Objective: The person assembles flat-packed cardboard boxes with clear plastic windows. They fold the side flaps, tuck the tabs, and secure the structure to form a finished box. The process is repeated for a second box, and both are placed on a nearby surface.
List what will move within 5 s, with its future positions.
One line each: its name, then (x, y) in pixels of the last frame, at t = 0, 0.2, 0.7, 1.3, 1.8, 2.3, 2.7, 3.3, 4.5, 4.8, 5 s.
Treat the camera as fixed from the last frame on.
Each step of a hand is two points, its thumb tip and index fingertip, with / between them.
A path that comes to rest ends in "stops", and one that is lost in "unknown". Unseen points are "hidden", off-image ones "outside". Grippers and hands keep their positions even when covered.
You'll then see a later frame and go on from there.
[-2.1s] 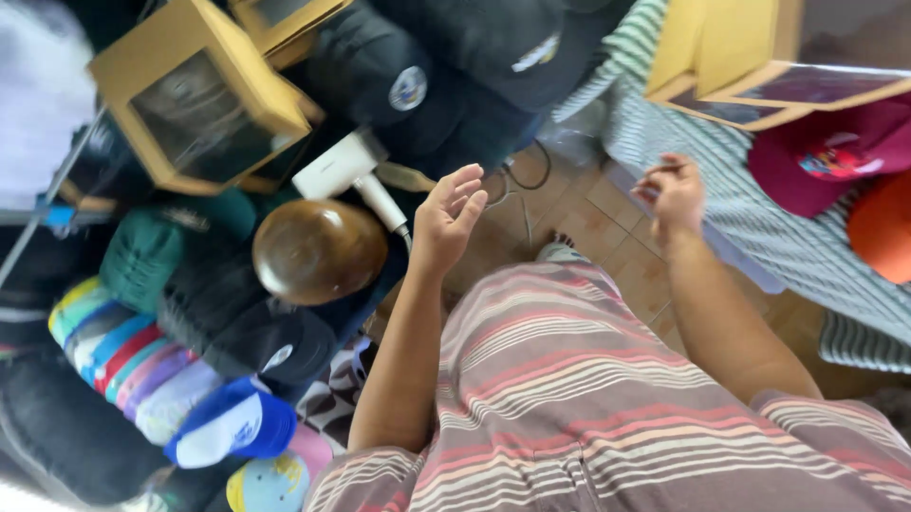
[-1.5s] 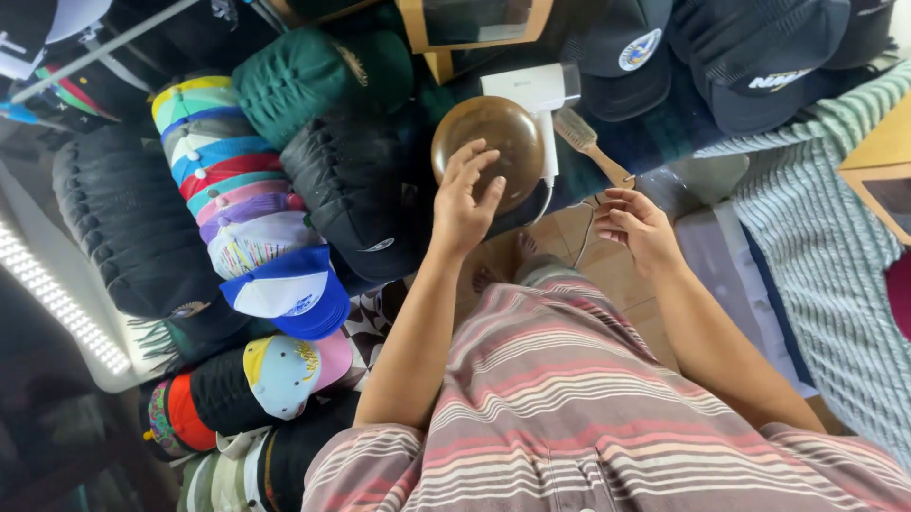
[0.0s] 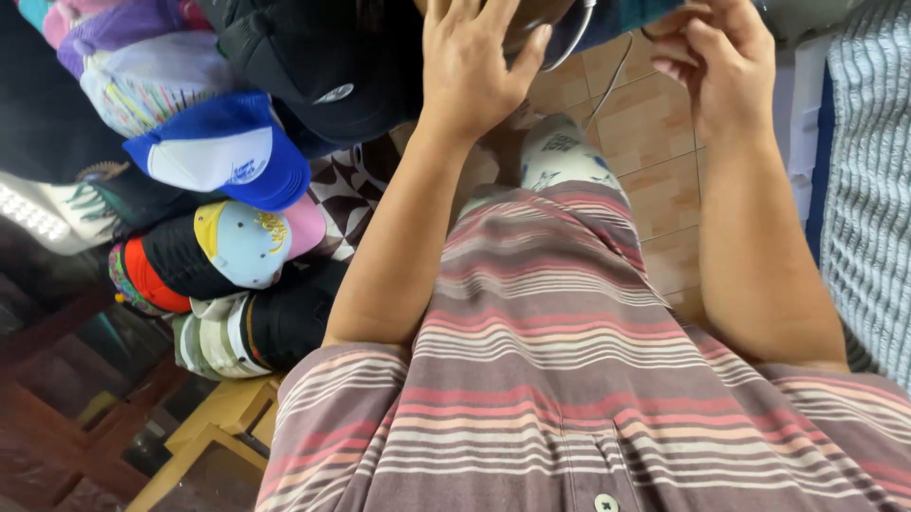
right hand: (694, 28)/(687, 6) (749, 72)/(757, 44) (655, 21)/outside outside outside outside outside outside outside outside outside

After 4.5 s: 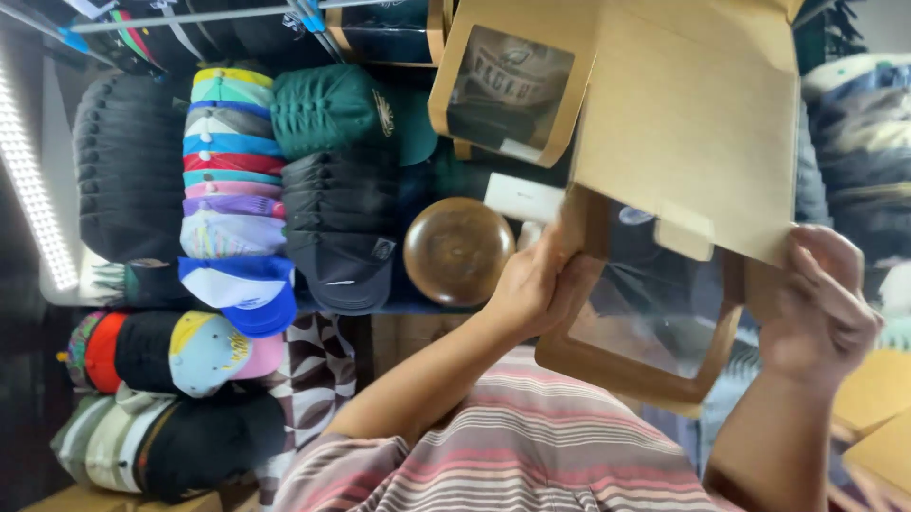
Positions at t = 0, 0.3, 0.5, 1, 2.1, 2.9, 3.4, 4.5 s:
brown cardboard box with clear window: (676, 185) (521, 274) (438, 278) (601, 435) outside outside outside outside
left hand: (576, 262)/(565, 215) (377, 354)/(438, 262) (324, 310)/(392, 278) (447, 428)/(489, 378) (844, 486)/outside outside outside/(684, 492) (509, 486)/(574, 386)
right hand: (786, 281)/(798, 261) (657, 371)/(660, 359) (570, 455)/(555, 441) outside/(836, 506) outside outside outside outside

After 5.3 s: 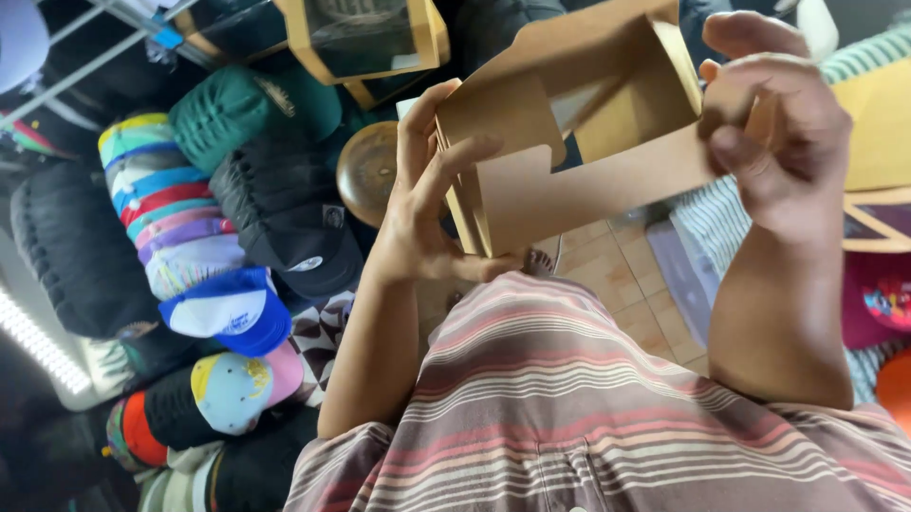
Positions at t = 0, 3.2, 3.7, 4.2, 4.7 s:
brown cardboard box with clear window: (584, 135) (173, 348) (151, 344) (135, 279) (182, 203)
left hand: (519, 266)/(498, 144) (316, 298)/(117, 383) (304, 324)/(104, 371) (297, 302)/(102, 308) (332, 264)/(129, 225)

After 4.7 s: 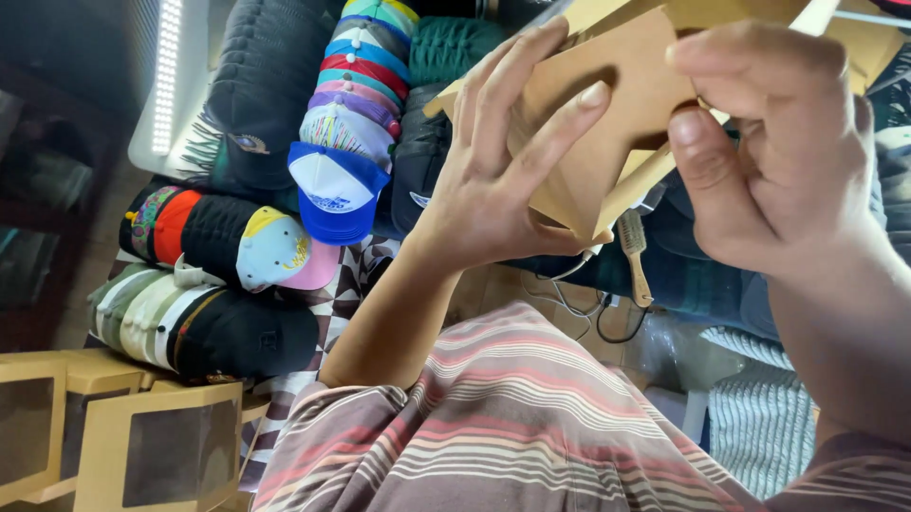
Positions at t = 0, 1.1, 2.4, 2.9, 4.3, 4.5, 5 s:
brown cardboard box with clear window: (633, 114) (322, 315) (652, 148) (715, 200) (863, 271) (857, 261) outside
left hand: (628, 231)/(598, 100) (440, 336)/(317, 282) (578, 259)/(548, 167) (572, 300)/(598, 188) (680, 372)/(752, 263) (658, 356)/(750, 252) (689, 345)/(815, 222)
right hand: (691, 116)/(713, 41) (362, 331)/(231, 292) (778, 167)/(881, 146) (890, 345)/(871, 198) outside/(896, 276) outside/(903, 266) unknown

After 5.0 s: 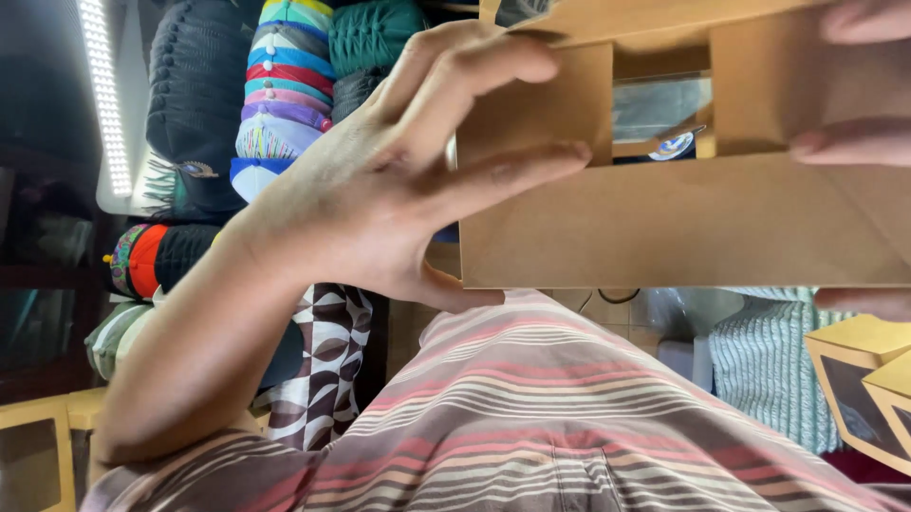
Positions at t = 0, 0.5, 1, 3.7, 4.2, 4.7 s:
brown cardboard box with clear window: (683, 156) (676, 155) (696, 199) (699, 143) (690, 134) (514, 100)
left hand: (526, 296)/(572, 153) (513, 304)/(548, 112) (555, 306)/(617, 98) (559, 129)/(571, 57) (576, 262)/(592, 66) (421, 169)/(400, 106)

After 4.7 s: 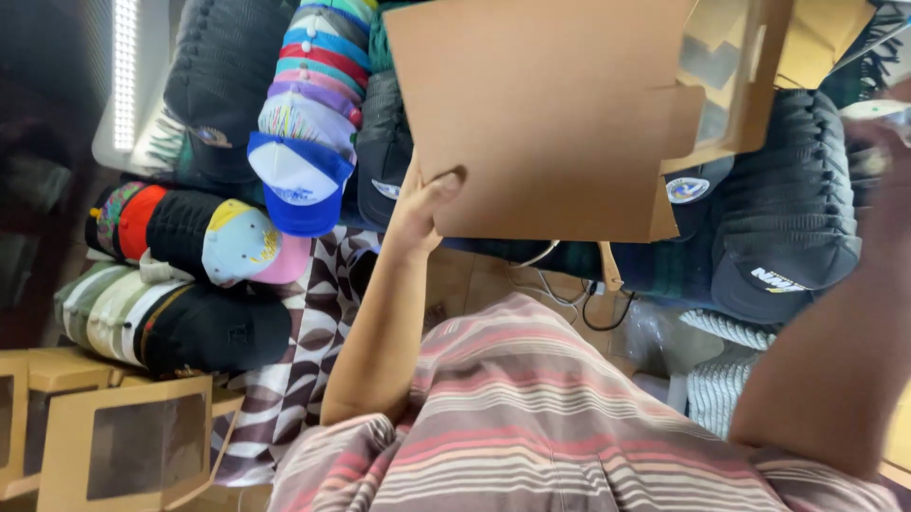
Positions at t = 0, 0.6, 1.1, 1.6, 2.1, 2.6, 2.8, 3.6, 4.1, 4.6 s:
brown cardboard box with clear window: (569, 121) (693, 175) (671, 190) (546, 165) (522, 142) (563, 129) (571, 117) (589, 90) (577, 91) (589, 100)
left hand: (467, 174)/(451, 107) (530, 206)/(527, 114) (541, 200)/(559, 180) (449, 196)/(481, 190) (453, 219)/(468, 188) (433, 93)/(444, 57) (479, 70)/(481, 32) (488, 51)/(478, 24) (484, 111)/(495, 75) (501, 93)/(510, 66)
right hand: (808, 140)/(841, 116) (755, 143)/(732, 129) unknown

